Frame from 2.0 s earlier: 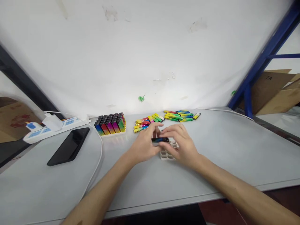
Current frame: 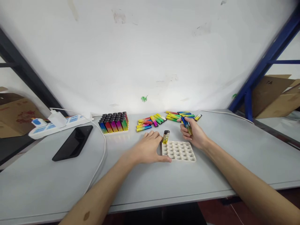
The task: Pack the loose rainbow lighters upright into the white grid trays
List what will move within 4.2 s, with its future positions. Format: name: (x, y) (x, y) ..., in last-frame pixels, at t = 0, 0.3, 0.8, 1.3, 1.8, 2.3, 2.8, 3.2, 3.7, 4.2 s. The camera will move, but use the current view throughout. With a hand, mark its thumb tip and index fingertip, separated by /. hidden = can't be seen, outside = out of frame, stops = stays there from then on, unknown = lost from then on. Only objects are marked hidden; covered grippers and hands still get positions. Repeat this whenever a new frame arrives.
blue gradient lighter: (187, 127) (187, 124) (187, 126) (186, 127) (186, 128) (185, 127) (173, 137) (172, 136) (173, 136) (175, 136)
left hand: (173, 163)/(162, 147) (173, 163)/(162, 147) (173, 162)/(163, 147) (173, 162)/(163, 147) (174, 158)/(162, 147) (168, 144)/(163, 145) (166, 146)/(162, 146) (172, 146)/(164, 146) stops
right hand: (184, 118)/(180, 122) (188, 117)/(184, 126) (185, 118)/(189, 129) (184, 119)/(187, 131) (184, 120)/(187, 131) (183, 117)/(179, 128) (171, 135)/(171, 134) (169, 136)/(171, 135) (170, 138)/(172, 136) (172, 139)/(175, 137)

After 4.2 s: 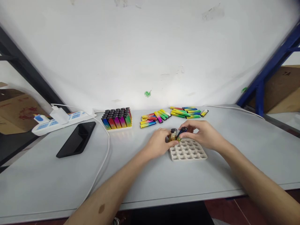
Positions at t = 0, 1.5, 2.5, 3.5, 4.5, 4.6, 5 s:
white grid tray: (187, 150) (177, 145) stops
gold and yellow lighter: (173, 135) (162, 132) stops
blue gradient lighter: (181, 133) (173, 131) stops
yellow gradient lighter: (204, 113) (207, 115) (187, 112) (203, 117) (200, 118) (200, 118) (192, 122)
left hand: (179, 142)/(170, 143) (170, 138)/(159, 140) (170, 138)/(160, 142) stops
right hand: (179, 135)/(181, 133) (204, 117)/(208, 115) (188, 118)/(188, 122) (201, 112)/(202, 119) (198, 116)/(194, 116) (198, 115)/(194, 116) (193, 114)/(189, 119)

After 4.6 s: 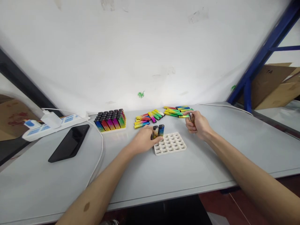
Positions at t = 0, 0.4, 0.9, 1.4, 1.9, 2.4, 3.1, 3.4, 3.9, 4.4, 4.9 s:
yellow gradient lighter: (191, 117) (183, 121) (169, 130) (170, 131) (165, 130) stops
green gradient lighter: hidden hidden (186, 116) (186, 116) (186, 116) (187, 116) (190, 121) stops
right hand: (189, 114)/(185, 115) (183, 113)/(181, 118) (168, 130)/(168, 126) (168, 133)/(169, 132) (191, 120)/(192, 114) (192, 119)/(192, 115) (188, 108)/(185, 112) (186, 110)/(184, 113) (189, 109)/(190, 120) (189, 110)/(190, 120) (187, 113)/(188, 122)

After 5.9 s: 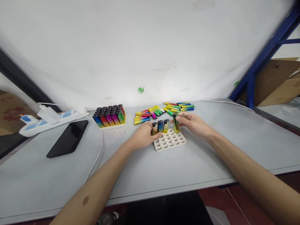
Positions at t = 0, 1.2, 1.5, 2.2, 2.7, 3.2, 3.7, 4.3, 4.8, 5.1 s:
green gradient lighter: hidden hidden hidden (180, 112) (180, 112) (183, 112) (187, 118) (186, 117) stops
right hand: (177, 117)/(177, 120) (174, 123)/(172, 121) (191, 103)/(180, 111) (192, 105)/(186, 108) (189, 116)/(186, 110) (187, 111)/(189, 111) (185, 108)/(179, 112) (184, 109)/(180, 113) (184, 109)/(180, 113) (185, 106)/(185, 113)

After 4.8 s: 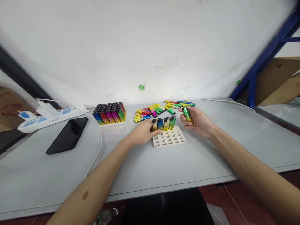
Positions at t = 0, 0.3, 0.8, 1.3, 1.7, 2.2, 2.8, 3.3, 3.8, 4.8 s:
green gradient lighter: (187, 115) (187, 113) (191, 114) (189, 114) (187, 115) (184, 116) (177, 121) stops
right hand: (185, 107)/(181, 111) (186, 104)/(186, 111) (188, 110)/(188, 114) (187, 107)/(185, 115) (184, 112)/(183, 113) (185, 106)/(179, 114) (177, 117)/(175, 117) (176, 119)/(178, 117) (193, 103)/(187, 109) (174, 111)/(173, 105)

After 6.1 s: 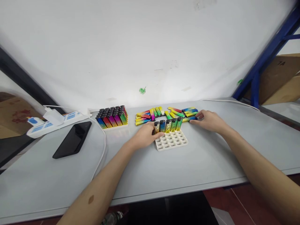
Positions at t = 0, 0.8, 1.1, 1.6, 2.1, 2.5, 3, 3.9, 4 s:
blue gradient lighter: (190, 119) (189, 117) (193, 117) (196, 116) (196, 113) (196, 114) (197, 115) (190, 119) (189, 118)
left hand: (164, 133)/(153, 136) (164, 133)/(154, 137) (164, 133)/(153, 136) (164, 133)/(153, 136) (164, 133)/(153, 136) (164, 133)/(153, 136) (164, 133)/(153, 136) (158, 135)/(157, 134) (160, 135)/(159, 134)
right hand: (190, 120)/(196, 117) (191, 118)/(193, 117) (194, 108)/(195, 110) (190, 111)/(189, 111) (197, 106)/(193, 118) (195, 109)/(196, 118) (195, 109)/(197, 119) (187, 112)/(188, 117) (187, 114)/(187, 116)

